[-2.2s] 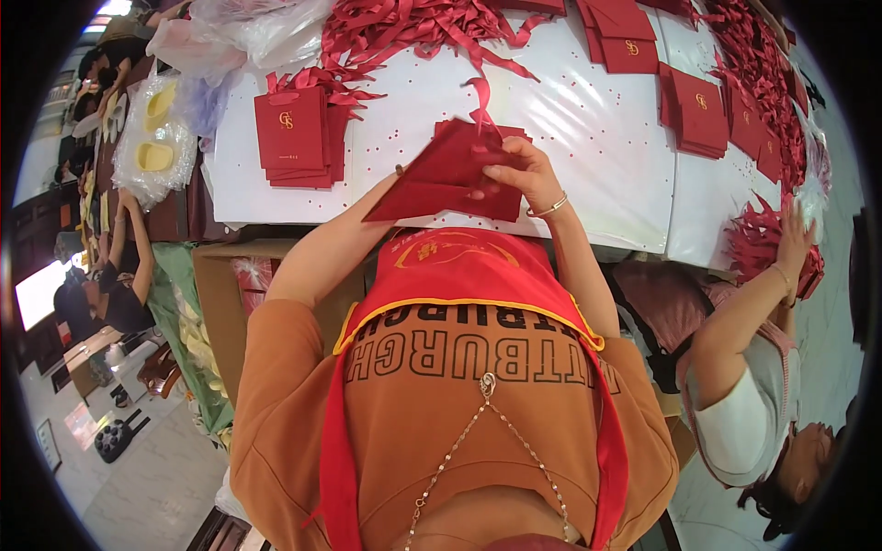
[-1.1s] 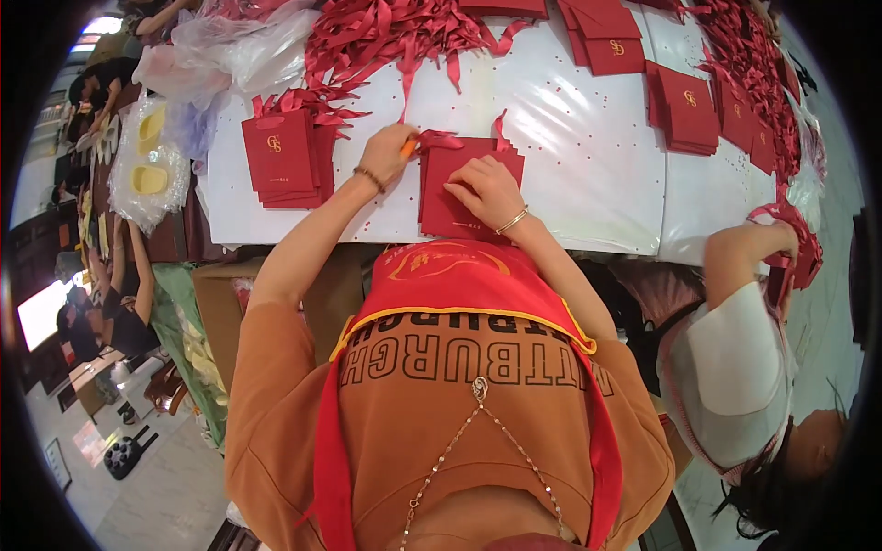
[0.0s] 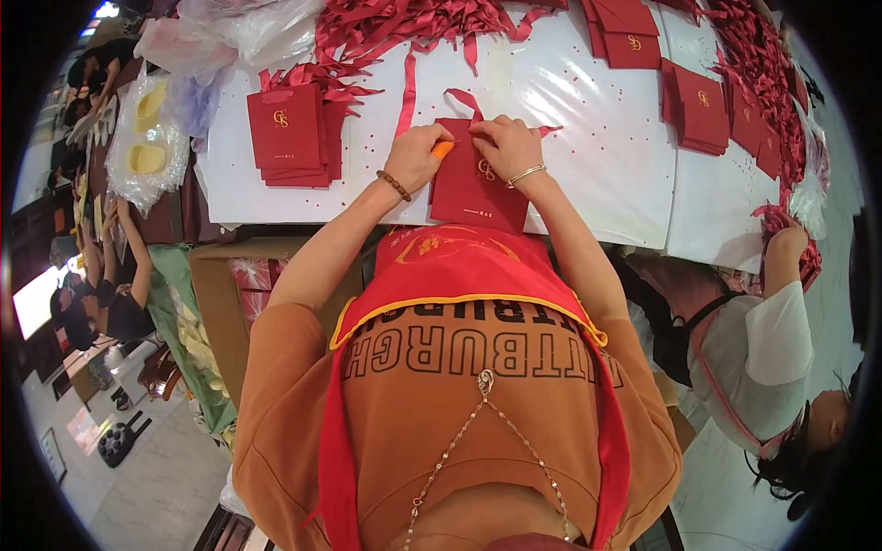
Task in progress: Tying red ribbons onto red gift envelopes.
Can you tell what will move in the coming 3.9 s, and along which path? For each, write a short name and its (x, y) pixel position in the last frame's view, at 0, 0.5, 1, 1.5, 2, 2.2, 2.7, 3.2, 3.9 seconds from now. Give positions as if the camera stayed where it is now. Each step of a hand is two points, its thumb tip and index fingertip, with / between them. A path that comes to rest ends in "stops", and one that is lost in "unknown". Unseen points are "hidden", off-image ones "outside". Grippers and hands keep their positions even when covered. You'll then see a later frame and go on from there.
red satin ribbon: (409, 94) (411, 100) (413, 99) (412, 102) (419, 144) (416, 147) (407, 141) (430, 164) hidden
left hand: (448, 143)/(448, 137) (457, 144)/(458, 139) (461, 145)/(462, 141) (468, 145)/(467, 138) (452, 143)/(446, 151) (459, 143)/(459, 149) (418, 84)/(396, 87) (474, 115)/(476, 111) (486, 149)/(492, 142)
right hand: (478, 141)/(479, 131) (469, 156)/(475, 132) (473, 156)/(475, 135) (475, 155)/(475, 142) (467, 164)/(469, 148) (470, 162)/(473, 145) (472, 154)/(471, 135) (472, 155)/(475, 136) (504, 157)/(509, 142)

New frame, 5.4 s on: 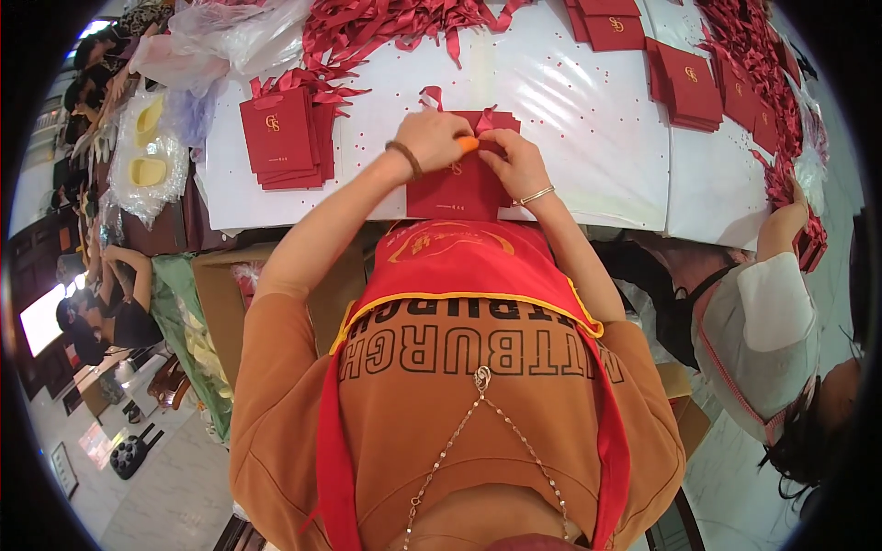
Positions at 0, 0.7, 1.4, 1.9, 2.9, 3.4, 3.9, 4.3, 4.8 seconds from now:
red gift envelope with gold logo: (453, 174) (445, 172) (445, 174) (444, 175) (439, 152) (280, 119) (273, 130) stops
red satin ribbon: (438, 143) (427, 178) (440, 169) (439, 170) (445, 115) (265, 84) (259, 100) stops
red satin ribbon: hidden hidden hidden hidden hidden hidden hidden (445, 39) (409, 147)
left hand: (468, 140)/(466, 133) (464, 140)/(461, 140) (421, 74)/(420, 80) (448, 121)/(445, 119) (419, 129)/(409, 109) (261, 114)/(247, 103) (337, 68)/(341, 56) (455, 73)/(456, 68) (382, 175)/(379, 167)
right hand: (483, 154)/(482, 138) (474, 155)/(473, 142) (478, 157)/(479, 142) (474, 156)/(473, 139) (465, 128)/(478, 113) (385, 106)/(397, 85) (525, 110)/(527, 107) (532, 114)/(531, 113) (512, 99)/(513, 92)

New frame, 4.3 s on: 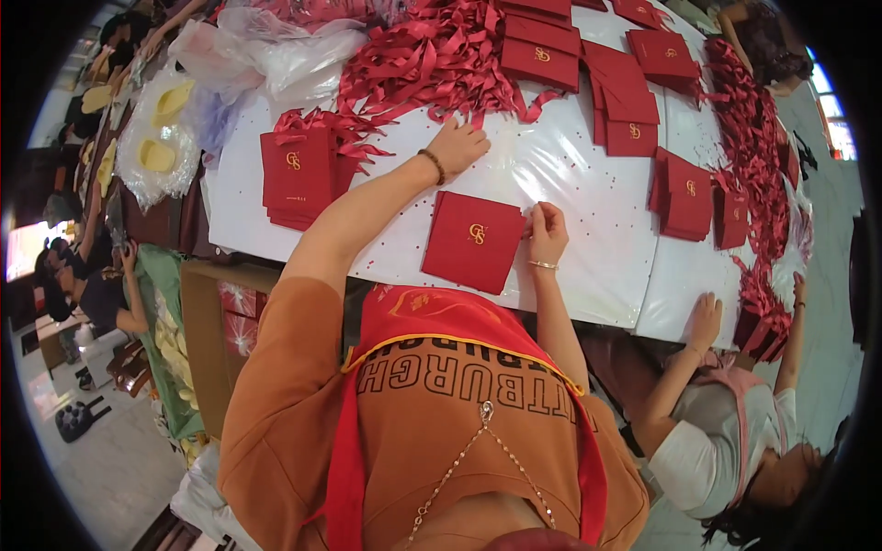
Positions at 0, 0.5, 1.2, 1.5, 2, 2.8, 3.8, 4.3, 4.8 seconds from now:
red gift envelope with gold logo: (473, 241) (473, 241) (473, 241) (466, 252) (471, 255) stops
red satin ribbon: (477, 116) (422, 224) (401, 157) (409, 171) (411, 176) (411, 180) stops
left hand: (477, 152)/(479, 147) (392, 245)/(391, 236) (439, 213)/(439, 205) (446, 217)/(445, 212) (449, 224)/(452, 216) (452, 224)/(455, 219) (456, 221)/(457, 218) (463, 232)/(465, 222) (462, 224)/(465, 208)
right hand: (538, 208)/(537, 205) (525, 192)/(527, 185) (462, 222)/(467, 205) (468, 234)/(465, 213) stops

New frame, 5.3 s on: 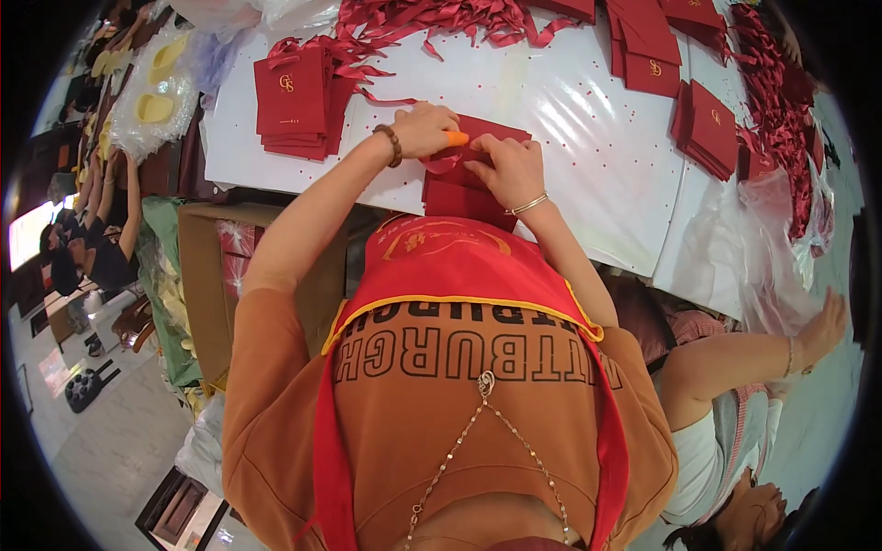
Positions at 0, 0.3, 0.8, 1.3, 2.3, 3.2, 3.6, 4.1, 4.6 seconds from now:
red satin ribbon: (431, 163) (427, 163) (425, 162) (416, 152) hidden (426, 138) stops
left hand: (459, 139)/(450, 137) (459, 151)/(460, 155) (446, 78)/(441, 89) (402, 87)/(395, 84) (492, 134)/(496, 128) (492, 150)/(496, 146) (494, 157)/(500, 148) (494, 158)/(503, 147) (496, 156)/(506, 141)
right hand: (470, 163)/(478, 151) (470, 166)/(476, 158) (475, 158)/(481, 149) (475, 151)/(483, 139) (512, 169)/(520, 154) (507, 161)/(512, 150) (510, 160)/(509, 153) (507, 166)/(508, 159) (505, 168)/(506, 157)

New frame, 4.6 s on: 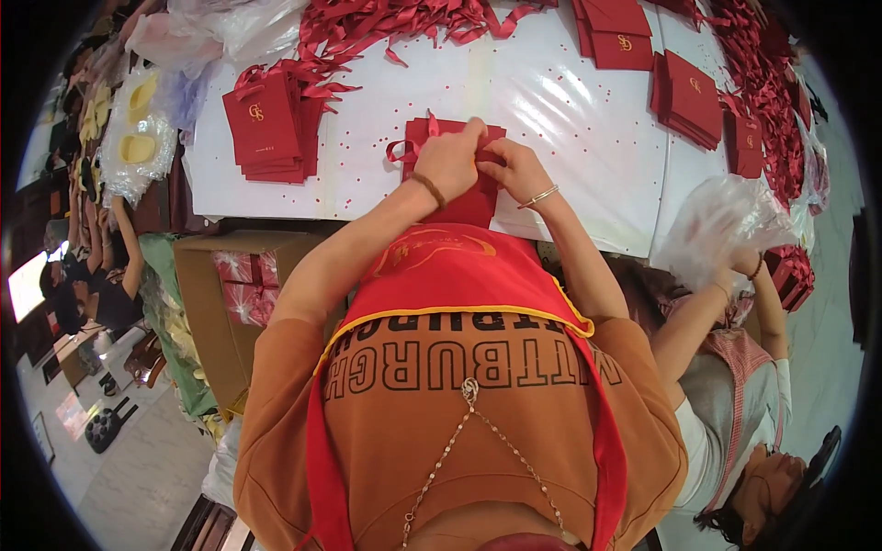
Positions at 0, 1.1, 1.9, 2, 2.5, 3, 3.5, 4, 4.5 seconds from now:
red gift envelope with gold logo: (449, 182) (441, 182) (440, 185) (441, 185) (436, 186) (432, 153) (472, 173) (470, 176) (469, 184)
red satin ribbon: (397, 150) (420, 162) (428, 160) (427, 160) (426, 162) (466, 103) (491, 104) (484, 108) (481, 108)
red satin ribbon: hidden hidden hidden hidden hidden hidden hidden (381, 73) (363, 97)
left hand: (471, 157)/(479, 140) (462, 152)/(455, 159) (430, 108)/(421, 115) (439, 119)/(434, 125) (464, 126)/(452, 135) (409, 77)/(423, 71) (415, 92)/(417, 82) (372, 128)/(373, 123) (401, 159)/(407, 149)
right hand: (482, 167)/(482, 156) (471, 169)/(474, 159) (475, 172)/(477, 162) (476, 168)/(477, 158) (466, 183)/(470, 157) (470, 156)/(483, 119) (514, 133)/(520, 118) (492, 140)/(498, 129) (464, 151)/(469, 132)

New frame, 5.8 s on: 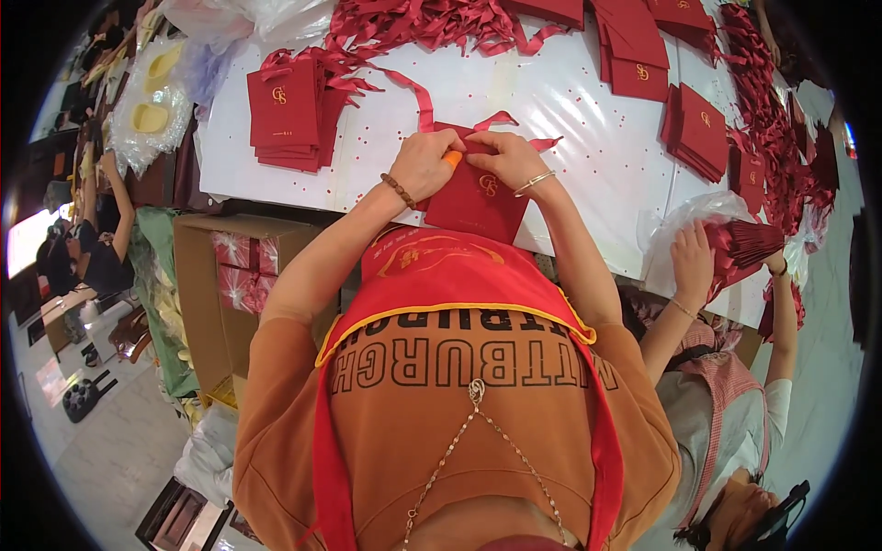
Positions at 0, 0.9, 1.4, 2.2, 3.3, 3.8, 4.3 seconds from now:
red gift envelope with gold logo: (478, 190) (474, 191) (472, 194) (465, 188) (458, 183) (454, 191) (462, 187)
red satin ribbon: (500, 118) (495, 121) (493, 123) (468, 131) (463, 108) (503, 152) (507, 148)
red satin ribbon: (419, 95) (418, 97) (417, 96) (419, 173) (426, 144) (455, 113) (422, 143)
left hand: (454, 152)/(457, 146) (455, 156)/(457, 151) (457, 156)/(459, 152) (453, 163)/(445, 166) (429, 112)/(429, 104) (451, 141)/(455, 138) (475, 168)/(481, 165)
right hand: (473, 159)/(472, 140) (466, 165)/(462, 145) (466, 166)/(465, 150) (459, 183)/(466, 170) (446, 159)/(453, 144) (488, 180)/(498, 160) (492, 170)/(495, 152)

